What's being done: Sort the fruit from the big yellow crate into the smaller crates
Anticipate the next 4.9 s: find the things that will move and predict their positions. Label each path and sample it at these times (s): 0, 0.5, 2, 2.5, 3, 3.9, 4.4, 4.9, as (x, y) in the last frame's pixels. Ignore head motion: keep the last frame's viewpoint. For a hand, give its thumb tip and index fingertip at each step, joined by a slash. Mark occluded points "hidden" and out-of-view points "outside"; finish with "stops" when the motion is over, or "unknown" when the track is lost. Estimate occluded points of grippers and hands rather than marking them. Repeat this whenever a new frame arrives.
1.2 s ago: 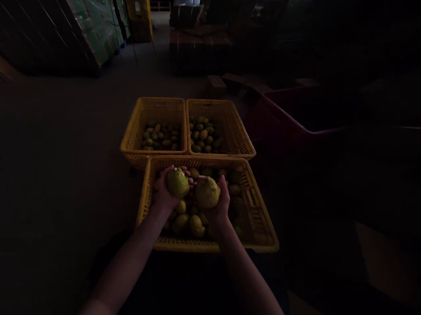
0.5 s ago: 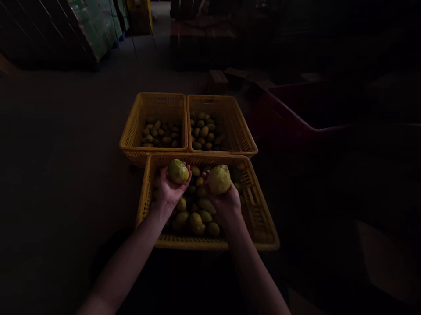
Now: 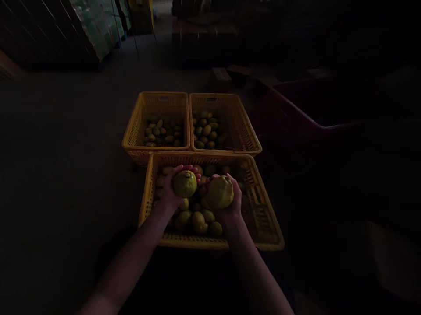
green citrus fruit: (185, 184) (180, 171) (169, 134) hidden hidden hidden hidden hidden
large yellow-green citrus fruit: (220, 192) (217, 178) (237, 183) hidden hidden hidden hidden hidden
small yellow-green citrus fruit: hidden hidden hidden hidden hidden (186, 179) (183, 174) (178, 172)
left hand: (181, 167)/(186, 167) (174, 166)/(183, 156) (168, 162)/(179, 164) (184, 169)/(190, 168) (173, 165)/(179, 162) (180, 165)/(185, 166) (178, 170)/(188, 166) (171, 168)/(178, 162)
right hand: (224, 172)/(217, 176) (225, 173)/(213, 165) (242, 176)/(239, 165) unknown

